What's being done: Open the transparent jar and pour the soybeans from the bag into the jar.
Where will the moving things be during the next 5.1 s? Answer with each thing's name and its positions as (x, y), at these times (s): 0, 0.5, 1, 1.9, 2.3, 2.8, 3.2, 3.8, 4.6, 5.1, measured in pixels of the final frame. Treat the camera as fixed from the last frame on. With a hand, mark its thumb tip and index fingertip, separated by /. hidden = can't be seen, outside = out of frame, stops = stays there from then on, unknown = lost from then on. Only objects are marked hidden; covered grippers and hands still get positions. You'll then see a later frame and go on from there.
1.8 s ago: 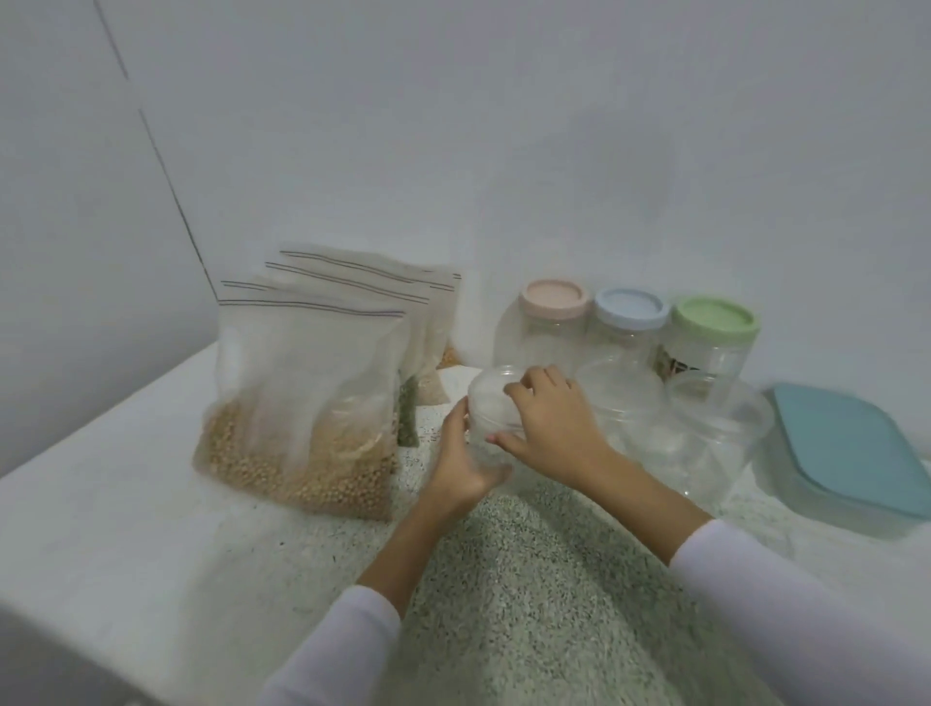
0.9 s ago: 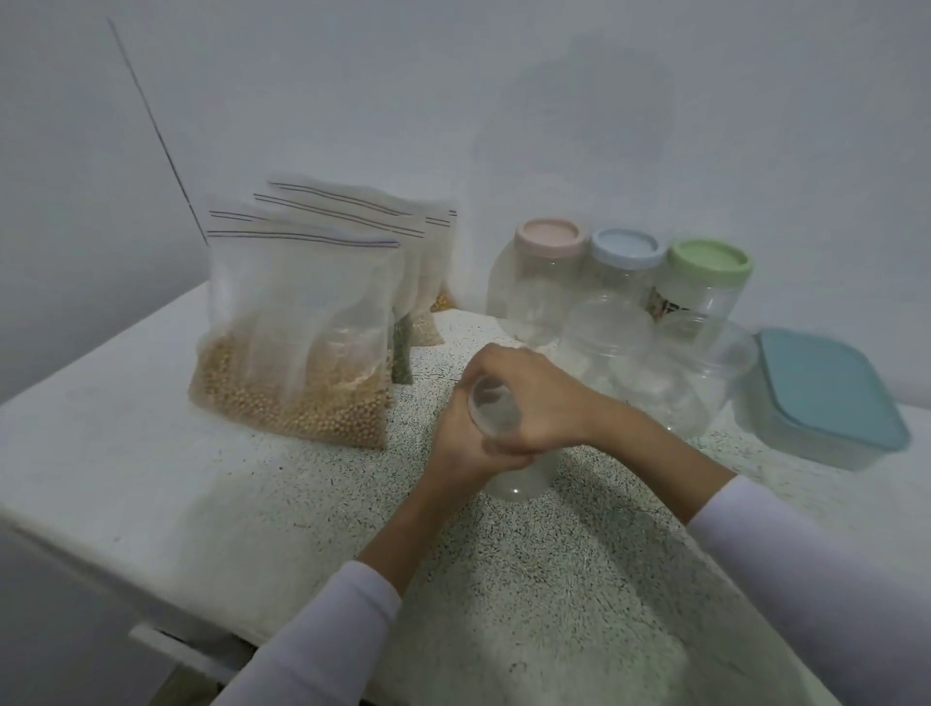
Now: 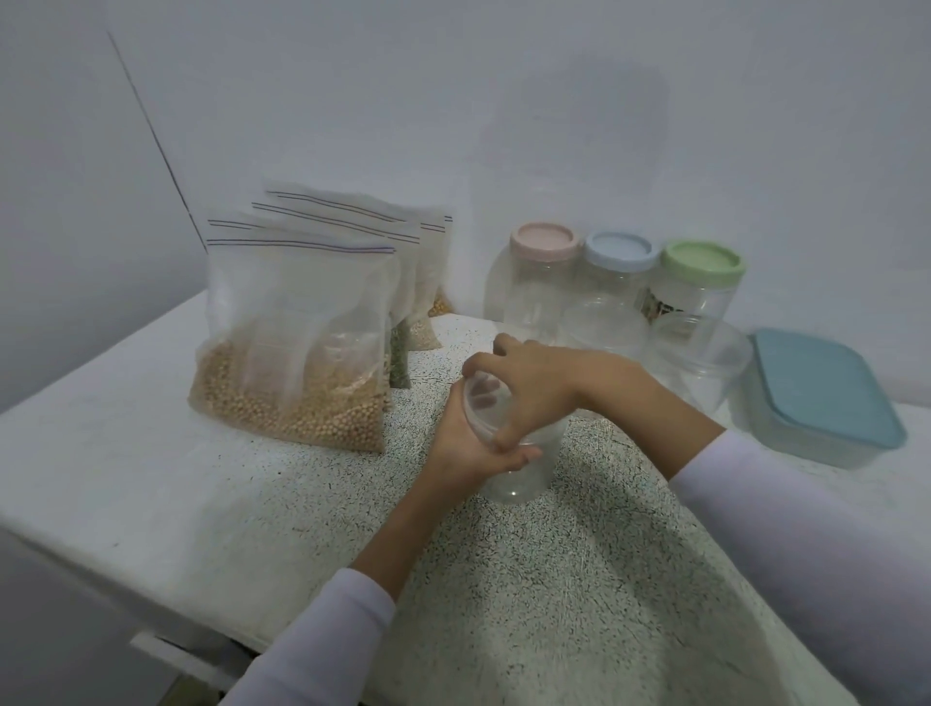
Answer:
transparent plastic jar: (514, 454) (483, 430) (478, 429) (463, 436) stops
clear round jar lid: (509, 403) (581, 347) (566, 468) (557, 478) hidden hidden hidden hidden hidden hidden
zip bag of soybeans: (295, 346) (295, 346) (295, 346) (295, 346) (295, 346) (286, 349) (252, 342) (237, 367) (221, 376) (217, 380)
left hand: (543, 462)/(499, 379) (515, 443)/(464, 365) (514, 445)/(455, 370) (304, 308)/(321, 317) (266, 259)/(282, 272) (250, 241)/(261, 266) (200, 225)/(214, 237) (197, 270)/(226, 301) (159, 294)/(146, 299) (170, 285)/(173, 308)
right hand: (493, 444)/(459, 371) (544, 377)/(560, 289) (547, 514)/(576, 428) (359, 265)/(342, 255) (300, 234)/(308, 216) (247, 266)/(265, 260) (200, 226)/(212, 231) (191, 274)/(211, 284) (205, 286)/(190, 279) (169, 291)/(167, 292)

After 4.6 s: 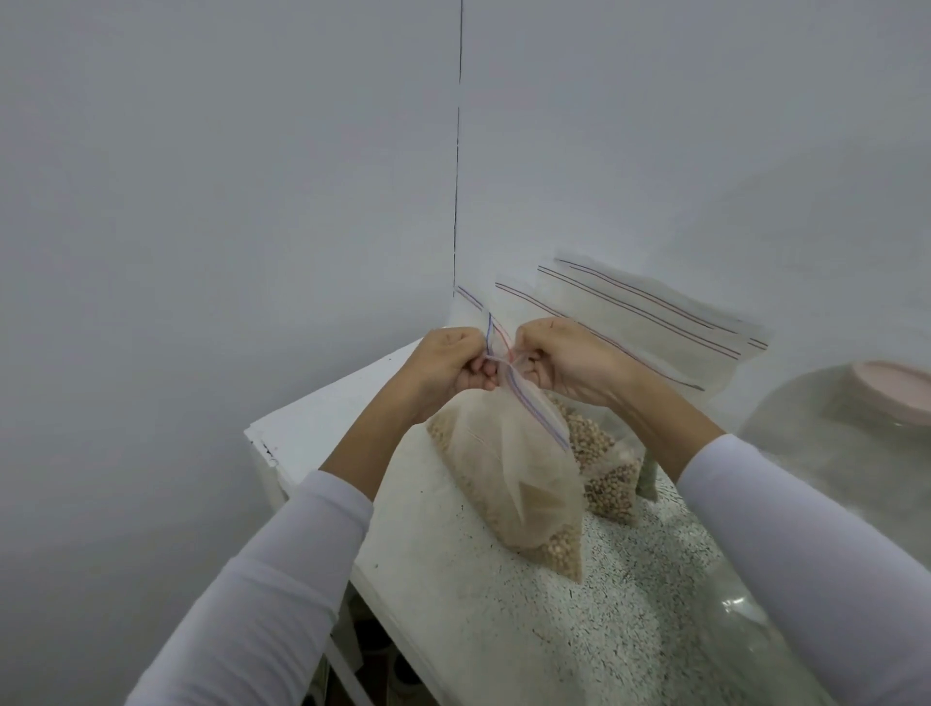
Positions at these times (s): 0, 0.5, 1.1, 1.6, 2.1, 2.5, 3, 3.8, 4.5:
zip bag of soybeans: (509, 444) (508, 448) (503, 443) (497, 436) (493, 443) (495, 451) (510, 411) (521, 422) (519, 422)
left hand: (480, 351)/(482, 360) (496, 348)/(498, 372) (430, 336)/(420, 338) (372, 336)/(351, 328) (442, 286)/(426, 283) (465, 334)/(487, 340) (385, 277)/(398, 284) (408, 284)/(414, 288) (385, 283)/(391, 304)
right hand: (521, 354)/(524, 351) (495, 353)/(503, 359) (534, 328)/(547, 332) (607, 319)/(637, 307) (574, 253)/(601, 274) (498, 412)/(498, 409) (619, 340)/(631, 348) (498, 266)/(518, 301) (462, 315)/(481, 325)

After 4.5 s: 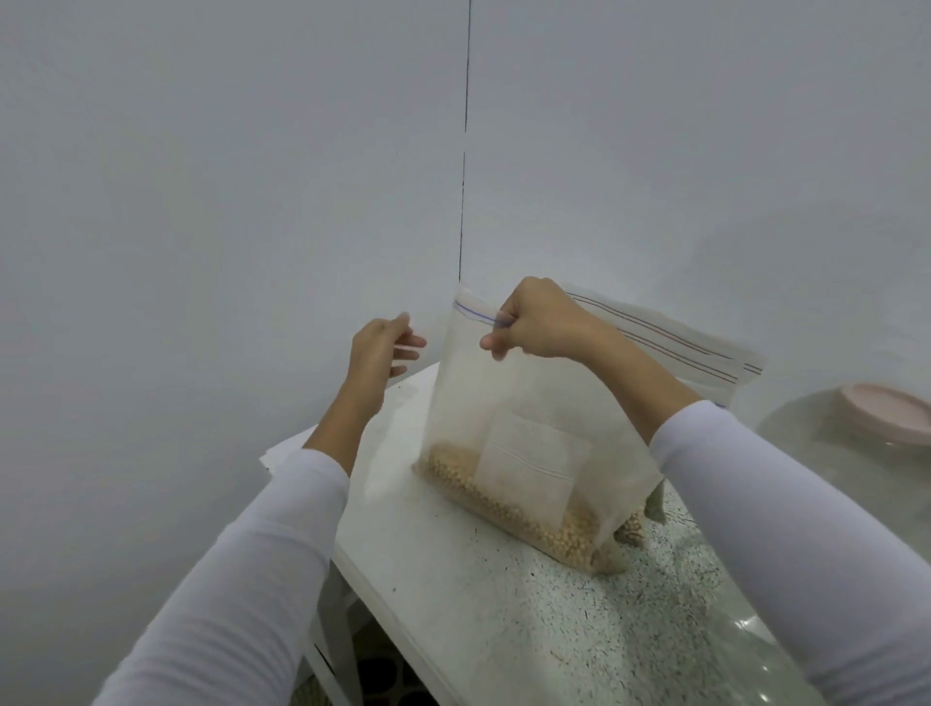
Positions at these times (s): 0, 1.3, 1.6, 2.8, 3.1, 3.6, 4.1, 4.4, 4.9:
zip bag of soybeans: (535, 444) (582, 324) (610, 315) (744, 391) (764, 404) (793, 427) (812, 431) (816, 430) (828, 435)
left hand: (404, 315)/(410, 334) (476, 296)/(485, 300) (497, 275)/(502, 278) (580, 272)/(599, 275) (588, 266)/(616, 277) (624, 279)/(648, 287) (654, 271)/(687, 283) (666, 265)/(701, 280) (686, 263)/(717, 277)
right hand: (479, 344)/(496, 353) (622, 202)/(626, 222) (688, 193)/(685, 213) (896, 293)/(878, 309) (927, 308)/(909, 328) outside outside outside outside

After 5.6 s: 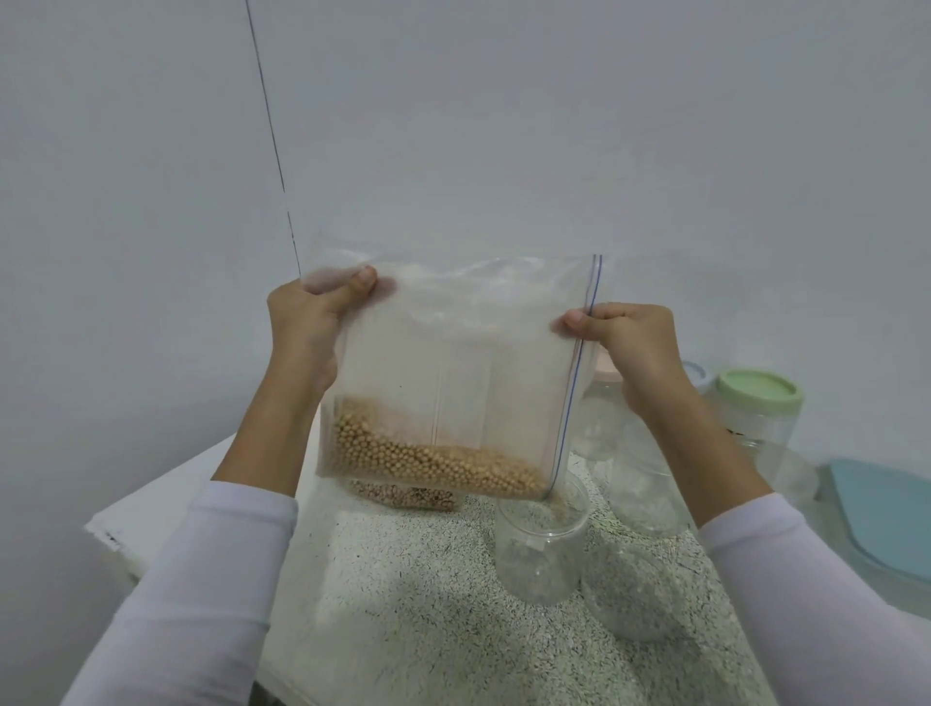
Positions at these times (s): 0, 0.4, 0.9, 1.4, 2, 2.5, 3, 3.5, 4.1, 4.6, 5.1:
zip bag of soybeans: (451, 374) (449, 373) (447, 376) (446, 374) (440, 369) (437, 373) (441, 374) (443, 373) (439, 374) (436, 372) (430, 374)
left hand: (376, 275)/(371, 277) (372, 277)/(372, 278) (369, 280)/(367, 283) (368, 276)/(365, 279) (367, 273)/(365, 273) (365, 273)/(365, 277) (369, 273)/(364, 273) (372, 268)/(368, 270) (371, 269)/(366, 269) (363, 274)/(359, 275) (350, 276)/(345, 278)

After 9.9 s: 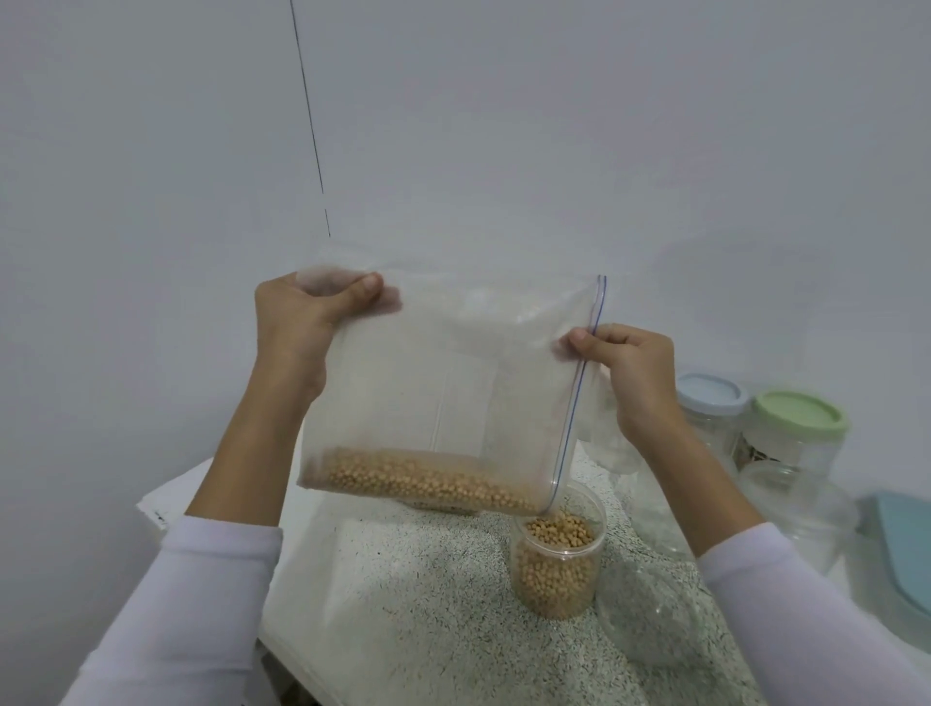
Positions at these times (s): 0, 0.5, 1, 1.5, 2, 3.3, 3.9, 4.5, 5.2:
zip bag of soybeans: (448, 386) (452, 388) (461, 387) (460, 385) (454, 387) (452, 380) (462, 372) (453, 374) (466, 368)
left hand: (382, 283)/(375, 285) (385, 285)/(379, 288) (398, 290)/(392, 292) (405, 284)/(398, 288) (395, 286)/(390, 288) (393, 272)/(386, 274) (411, 268)/(401, 267) (406, 262)/(396, 263) (420, 259)/(410, 260)
right hand: (568, 332)/(566, 336) (571, 332)/(567, 336) (584, 335)/(580, 338) (585, 333)/(582, 335) (583, 336)/(578, 338) (582, 333)/(576, 335) (593, 334)/(586, 334) (588, 336)/(580, 339) (602, 337)/(592, 339)

